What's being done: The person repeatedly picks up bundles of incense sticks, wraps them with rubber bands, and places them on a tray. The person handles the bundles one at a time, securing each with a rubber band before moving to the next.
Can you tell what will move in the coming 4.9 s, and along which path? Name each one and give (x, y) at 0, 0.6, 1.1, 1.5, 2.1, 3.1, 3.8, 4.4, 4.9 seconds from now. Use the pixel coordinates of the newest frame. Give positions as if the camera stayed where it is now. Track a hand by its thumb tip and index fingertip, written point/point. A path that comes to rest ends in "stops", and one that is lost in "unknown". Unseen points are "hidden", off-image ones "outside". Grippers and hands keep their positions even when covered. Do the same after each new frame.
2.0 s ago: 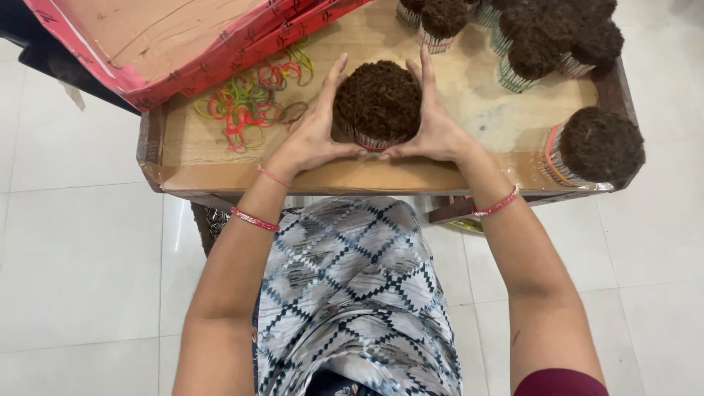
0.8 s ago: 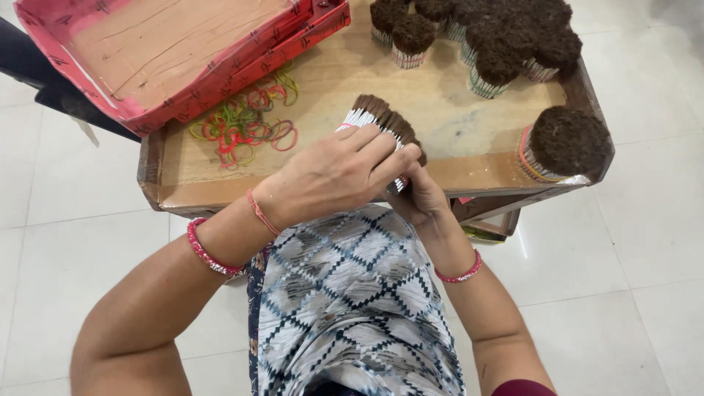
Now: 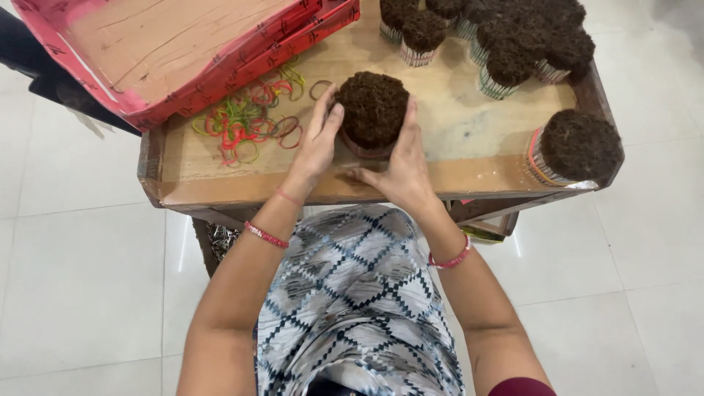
large brown-topped bundle of sticks: (371, 112) (369, 115) (380, 124) (375, 122) (383, 127) (386, 130) (386, 125) stops
pink rubber band: (290, 136) (290, 136) (290, 136) (290, 136) (290, 136) (290, 136) (341, 141) (387, 146) (381, 160)
left hand: (336, 109)/(333, 87) (333, 93)/(339, 81) (410, 108)/(397, 66) (366, 95)/(351, 62) (417, 106)/(406, 65) (390, 171)/(360, 83) (340, 171)/(344, 150) (323, 177)/(358, 147) (339, 117)/(358, 100)
right hand: (355, 164)/(428, 93) (405, 94)/(398, 82) (442, 100)/(397, 89) (434, 81)/(393, 80) (440, 119)/(415, 107) (391, 171)/(413, 97) (389, 192)/(409, 154) (434, 181)/(424, 157) (411, 166)/(411, 111)

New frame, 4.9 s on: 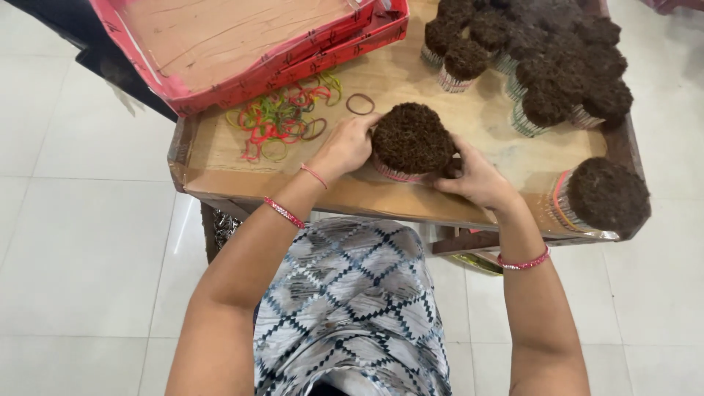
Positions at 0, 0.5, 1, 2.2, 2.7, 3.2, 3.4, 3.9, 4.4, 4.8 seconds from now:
large brown-topped bundle of sticks: (411, 142) (409, 147) (409, 161) stops
yellow rubber band: hidden hidden hidden (370, 220) (336, 172) (332, 186) (326, 186) (331, 193) (327, 198) (326, 204)
coral-red rubber band: hidden hidden hidden (377, 205) (351, 156) (342, 187) (345, 192) (341, 198) (335, 183) (350, 205)
pink rubber band: hidden hidden (376, 224) hidden hidden (316, 228) (336, 255) stops
left hand: (364, 129)/(385, 114) (323, 95)/(331, 85) (373, 184)/(375, 168) (366, 230)/(362, 211) (332, 179)/(329, 173) (329, 190)/(331, 184) (320, 191)/(319, 182) (328, 197)/(329, 186) (320, 202)/(320, 193) (320, 204)/(323, 194)
right hand: (429, 187)/(436, 132) (425, 193)/(443, 139) (376, 198)/(386, 167) (384, 217)/(392, 207) (360, 171)/(357, 165) (343, 193)/(344, 179) (357, 186)/(357, 180) (349, 203)/(349, 191) (370, 194)/(369, 189) (350, 213)/(364, 201)

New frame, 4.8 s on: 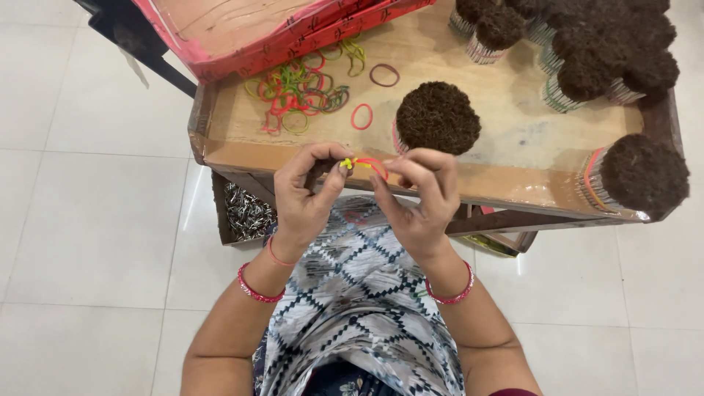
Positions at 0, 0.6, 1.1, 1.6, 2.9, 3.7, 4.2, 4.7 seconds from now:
yellow rubber band: (349, 164) (352, 171) (355, 174) (366, 169) (371, 146) (372, 140) (395, 169) (395, 185)
coral-red rubber band: (373, 166) (364, 172) hidden hidden (342, 144) (343, 120) (344, 104) (344, 104)
left hand: (341, 165)/(345, 155) (349, 173)/(354, 164) (353, 178)/(358, 171) (367, 190)/(362, 179) (318, 142)/(283, 104) (351, 129)/(362, 108) (359, 149)/(365, 148) (376, 181)/(380, 178)
right hand: (373, 174)/(389, 160) (368, 179)/(372, 166) (370, 182)/(373, 171) (374, 176)/(382, 170) (391, 152)/(397, 144) (383, 141)/(378, 137) (405, 167)/(399, 163) (415, 190)/(410, 186)

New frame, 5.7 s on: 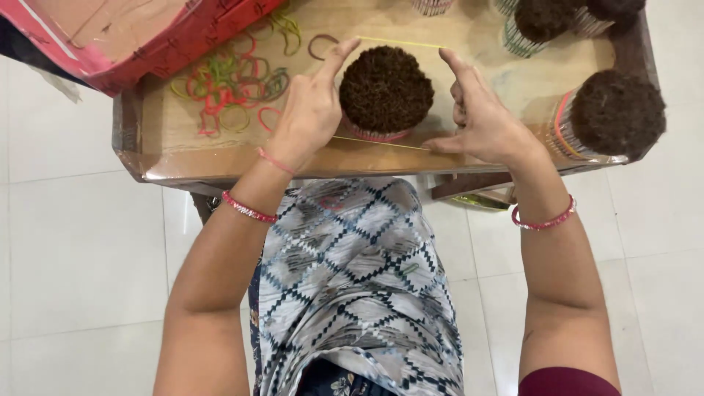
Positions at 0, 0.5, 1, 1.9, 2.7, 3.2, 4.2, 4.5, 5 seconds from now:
large brown-topped bundle of sticks: (385, 93) (414, 57) (411, 58) (405, 60) (405, 60) (404, 60) (427, 16) (402, 42) (424, 16)
yellow rubber band: (385, 143) (400, 83) hidden hidden hidden hidden hidden hidden hidden
pink rubber band: (333, 206) (333, 206) (324, 204) (306, 201) (385, 166) (397, 106) hidden hidden hidden
green rubber band: hidden hidden (415, 216) (265, 119) stops
right hand: (428, 146)/(441, 49) (436, 95)/(462, 28) (421, 236)/(413, 216) (313, 170)/(317, 122) (433, 180)/(424, 159) (440, 113)/(453, 32) (402, 72)/outside (399, 89)/outside (403, 81)/outside

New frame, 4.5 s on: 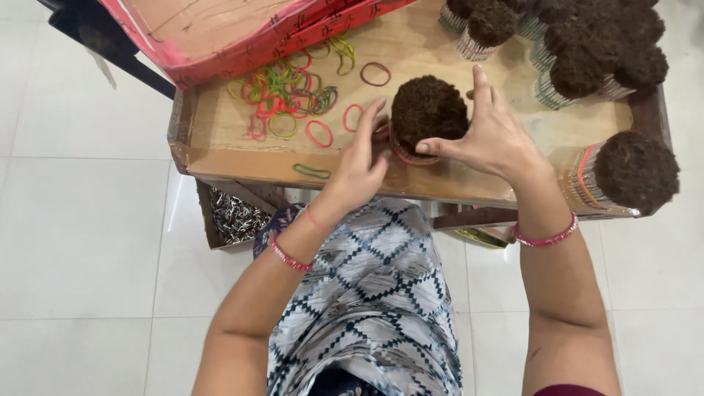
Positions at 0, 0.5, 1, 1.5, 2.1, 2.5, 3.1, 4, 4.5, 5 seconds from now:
large brown-topped bundle of sticks: (428, 119) (451, 104) (461, 107) (468, 111) (428, 207) (427, 210) (428, 223) (429, 221) (428, 227) (424, 217)
left hand: (381, 153)/(378, 100) (391, 139)/(409, 74) (402, 134)/(414, 76) (389, 164)/(388, 118) (425, 264)/(411, 160) (428, 259)/(386, 168) (419, 266)/(415, 171) (432, 271)/(405, 176) (421, 272)/(420, 181) (415, 264)/(408, 172)
right hand: (420, 156)/(484, 60) (426, 150)/(465, 50) (437, 141)/(494, 54) (442, 144)/(488, 75) (493, 198)/(430, 167) (489, 208)/(429, 162) (494, 225)/(434, 172) (486, 222)/(429, 164) (484, 227)/(427, 172) (484, 211)/(429, 173)

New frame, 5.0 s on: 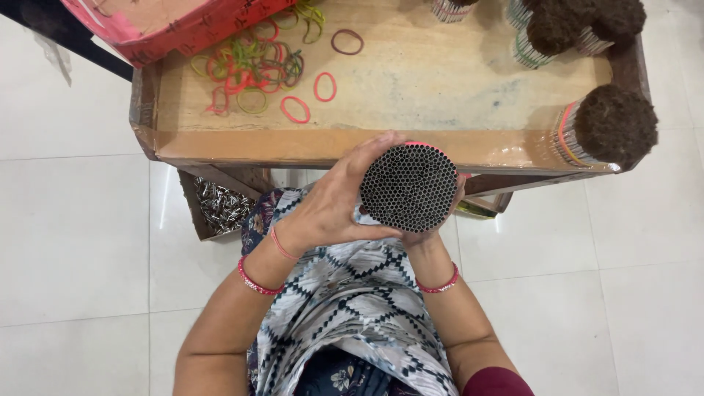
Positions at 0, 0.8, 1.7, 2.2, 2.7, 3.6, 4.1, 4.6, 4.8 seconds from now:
large brown-topped bundle of sticks: (408, 187) (413, 186) (421, 173) (415, 183) (411, 189) (397, 194) (392, 194) stops
left hand: (400, 235)/(387, 138) (408, 238)/(389, 141) (419, 241)/(376, 134) (424, 242)/(370, 152) (417, 241)/(381, 149) (397, 243)/(390, 152) stops
right hand: (470, 179)/(412, 144) (472, 187)/(414, 133) (470, 194)/(426, 123) (473, 186)/(416, 123) (467, 184)/(411, 132) (447, 172)/(401, 149) (443, 193)/(396, 159) (437, 189)/(394, 166) (439, 187)/(392, 163)

